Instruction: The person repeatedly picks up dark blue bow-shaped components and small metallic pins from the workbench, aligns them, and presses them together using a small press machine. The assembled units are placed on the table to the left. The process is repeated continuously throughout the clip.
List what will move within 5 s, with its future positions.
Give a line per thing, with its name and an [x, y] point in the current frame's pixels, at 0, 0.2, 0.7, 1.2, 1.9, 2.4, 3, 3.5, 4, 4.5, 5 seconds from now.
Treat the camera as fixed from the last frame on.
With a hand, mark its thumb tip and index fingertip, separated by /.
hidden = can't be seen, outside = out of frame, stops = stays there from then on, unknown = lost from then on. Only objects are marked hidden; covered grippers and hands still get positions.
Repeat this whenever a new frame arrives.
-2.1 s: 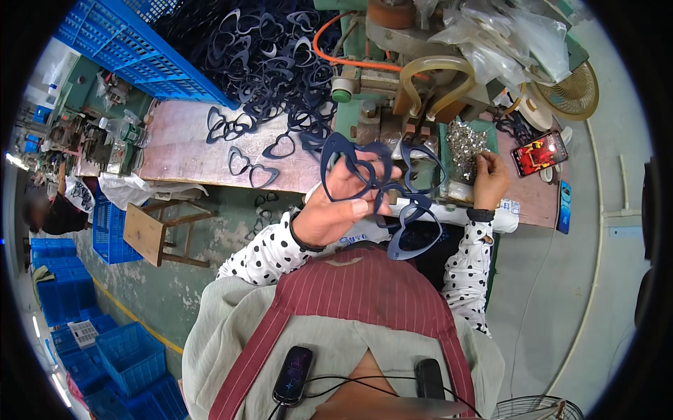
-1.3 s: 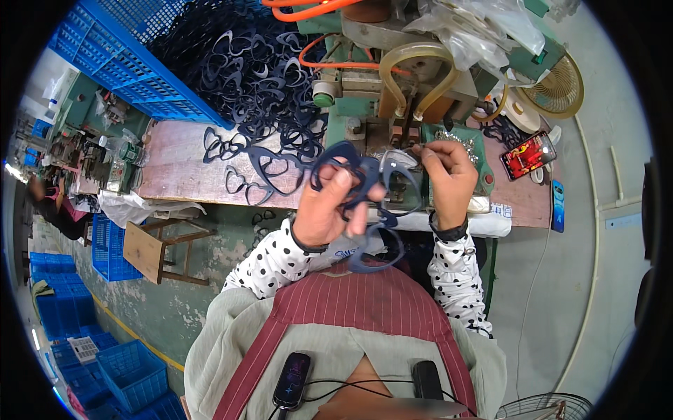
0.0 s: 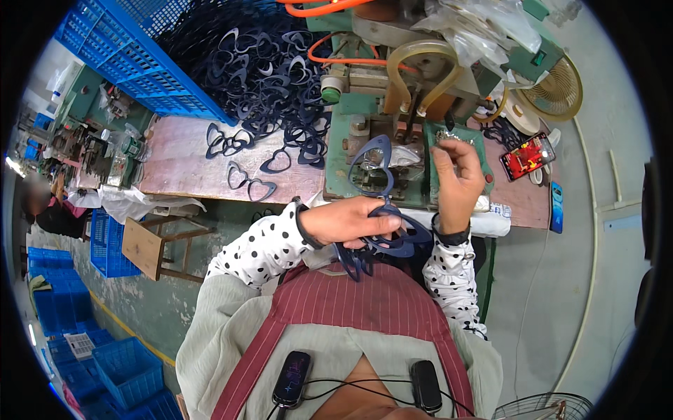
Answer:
dark blue heart-shaped glasses frame: [385, 199] [395, 207] [386, 248] [402, 210] [401, 205] [401, 205] [400, 202] [402, 202] stops
dark blue heart-shaped glasses frame: [376, 244] [369, 251] [401, 264] hidden hidden hidden hidden hidden hidden hidden [351, 225]
small metal pin: hidden [410, 177] [383, 202] hidden hidden hidden hidden hidden hidden hidden hidden
left hand: [398, 224]/[403, 233] [405, 226]/[406, 232] [383, 251]/[409, 257] [407, 226]/[409, 199] [403, 217]/[406, 189] [406, 218]/[411, 192] [402, 220]/[412, 187] [402, 218]/[412, 186] [399, 219]/[408, 187] [405, 219]/[409, 187] [354, 222]/[357, 216]
right hand: [436, 151]/[440, 143] [413, 177]/[412, 176] [381, 219]/[376, 210] [449, 170]/[448, 167] [419, 168]/[422, 157] [424, 178]/[427, 167] [423, 177]/[427, 169] [422, 178]/[426, 170] [470, 160]/[472, 156] [451, 169]/[459, 163] [467, 163]/[468, 163]

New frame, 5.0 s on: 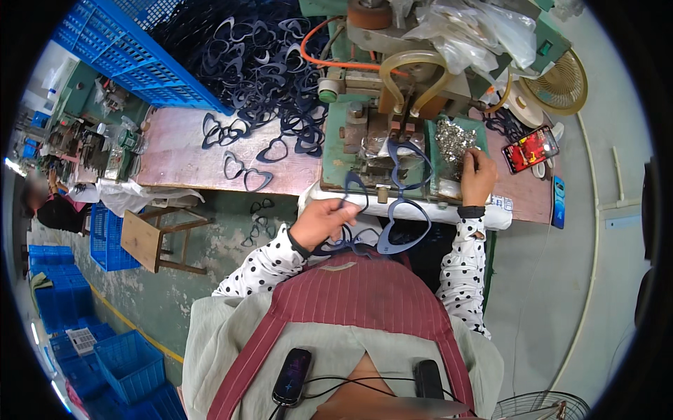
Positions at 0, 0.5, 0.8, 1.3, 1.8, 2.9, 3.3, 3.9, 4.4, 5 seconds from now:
dark blue heart-shaped glasses frame: [349, 215] [341, 198] [350, 212] [301, 88] [344, 118] [407, 195] [403, 196] [403, 196] [403, 196] hidden
dark blue heart-shaped glasses frame: hidden hidden hidden hidden hidden hidden hidden [229, 32] [326, 143] [403, 195]
left hand: [351, 212]/[355, 206] [337, 214]/[354, 209] [348, 229]/[366, 237] [305, 98]/[324, 95] [335, 117]/[345, 103] [404, 215]/[421, 197] [328, 150]/[336, 141] [255, 56]/[254, 50] [321, 131]/[326, 118] [403, 212]/[421, 195]
right hand: [468, 153]/[469, 153] [473, 154]/[472, 152] [468, 153]/[469, 149] [419, 143]/[420, 134] [400, 135]/[421, 124] [462, 160]/[468, 157] [471, 156]/[471, 152] [465, 153]/[466, 148] [411, 148]/[422, 132] [458, 141]/[472, 129]

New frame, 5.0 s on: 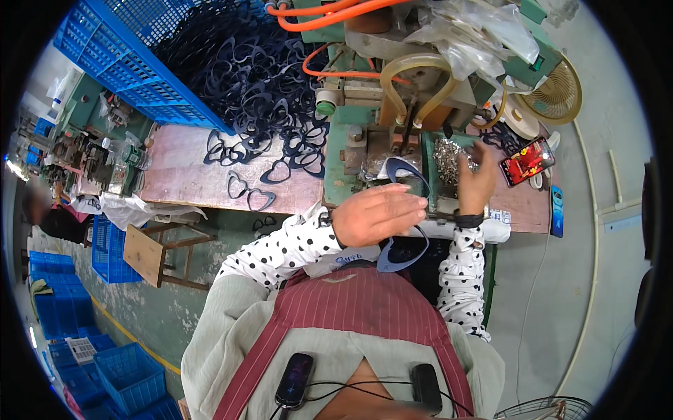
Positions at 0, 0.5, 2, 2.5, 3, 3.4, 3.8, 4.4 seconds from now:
dark blue heart-shaped glasses frame: hidden hidden [266, 112] [379, 215] [393, 221] [403, 214] stops
left hand: [404, 231]/[421, 214] [408, 229]/[424, 213] [267, 120]/[267, 106] [373, 213]/[386, 205] [391, 225]/[409, 218] [400, 225]/[417, 212] [379, 223]/[385, 210] [272, 130]/[272, 128]
right hand: [456, 159]/[470, 146] [459, 172]/[464, 171] [414, 167]/[418, 154] [397, 160]/[418, 138] [417, 157]/[440, 131] [458, 178]/[469, 166] [463, 170]/[464, 167] [466, 170]/[468, 167]

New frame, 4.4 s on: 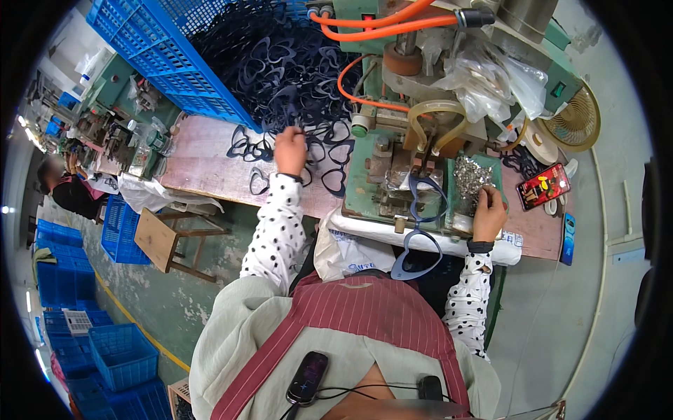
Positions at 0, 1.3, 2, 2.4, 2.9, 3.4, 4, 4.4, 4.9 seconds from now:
dark blue heart-shaped glasses frame: [289, 118] [357, 127] [418, 226] [421, 226] [418, 226] [418, 226] [418, 226] [418, 226] hidden
dark blue heart-shaped glasses frame: hidden [296, 162] [439, 241] [424, 249] hidden hidden hidden hidden [334, 214]
left hand: [300, 132]/[300, 130] [331, 139]/[343, 130] [411, 242]/[422, 237] [418, 235]/[430, 228] [383, 243]/[380, 224] [387, 275]/[388, 271] [407, 268]/[410, 260] [357, 294]/[364, 288] [328, 225]/[327, 227]
right hand: [484, 191]/[487, 188] [420, 173]/[441, 153] [464, 171]/[480, 158] [483, 192]/[492, 184] [477, 194]/[480, 194] [476, 188]/[478, 187] [477, 188]/[479, 185] [481, 189]/[482, 184] [459, 182]/[459, 173]

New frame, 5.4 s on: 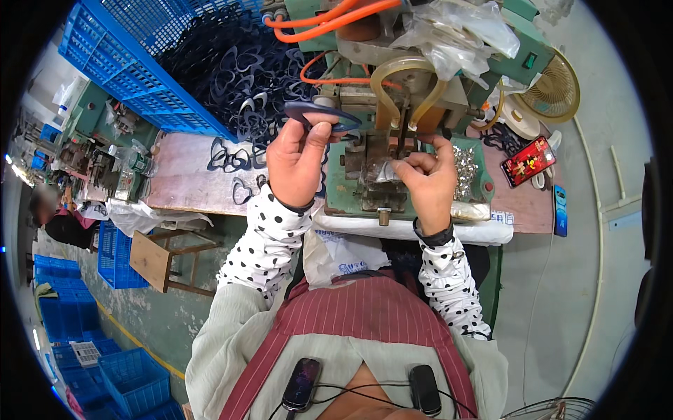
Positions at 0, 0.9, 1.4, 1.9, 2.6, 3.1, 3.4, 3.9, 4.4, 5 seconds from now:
dark blue heart-shaped glasses frame: [321, 118] [376, 210] [402, 211] [402, 217] [402, 217] [402, 217] [402, 217] hidden hidden hidden
dark blue heart-shaped glasses frame: hidden hidden hidden hidden [231, 110] [274, 186] [348, 246] [400, 236] [401, 219] [402, 220]
dark blue heart-shaped glasses frame: hidden hidden hidden hidden hidden [277, 162] [357, 195] [410, 199] [411, 188] [413, 190]
left hand: [327, 134]/[333, 125] [378, 206]/[394, 190] [401, 220]/[419, 208] [326, 165]/[320, 152] [241, 113]/[234, 113] [288, 193]/[287, 189] [352, 258]/[356, 258] [396, 239]/[405, 241] [397, 233]/[403, 230] [396, 232]/[402, 228]
right hand: [395, 164]/[418, 142] [407, 155]/[429, 132] [458, 165]/[470, 152] [466, 169]/[468, 165] [454, 163]/[456, 156] [408, 173]/[422, 153] [397, 164]/[418, 143] [469, 164]/[480, 153] [473, 169]/[479, 161] [457, 178]/[463, 174]

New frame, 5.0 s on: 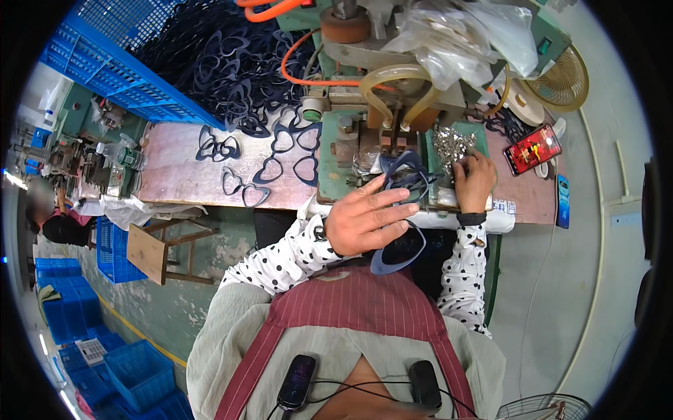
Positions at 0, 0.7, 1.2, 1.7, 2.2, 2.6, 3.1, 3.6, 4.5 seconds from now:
dark blue heart-shaped glasses frame: [399, 213] [396, 213] [396, 213] [431, 253] hidden hidden hidden hidden hidden
dark blue heart-shaped glasses frame: [410, 181] [410, 173] [415, 182] [421, 209] [300, 115] [303, 82] [400, 205] [399, 207] [409, 208]
left hand: [391, 225]/[398, 222] [420, 209]/[419, 187] [431, 204]/[435, 203] [435, 212]/[442, 205] [351, 162]/[335, 110] [299, 84]/[332, 100] [393, 195]/[420, 204] [391, 193]/[419, 197] [315, 151]/[305, 148]
right hand: [457, 164]/[463, 160] [471, 160]/[473, 156] [462, 142]/[463, 137] [461, 147]/[462, 143] [402, 156]/[408, 142] [394, 150]/[418, 127] [450, 144]/[462, 129] [463, 170]/[473, 163] [468, 159]/[468, 152]

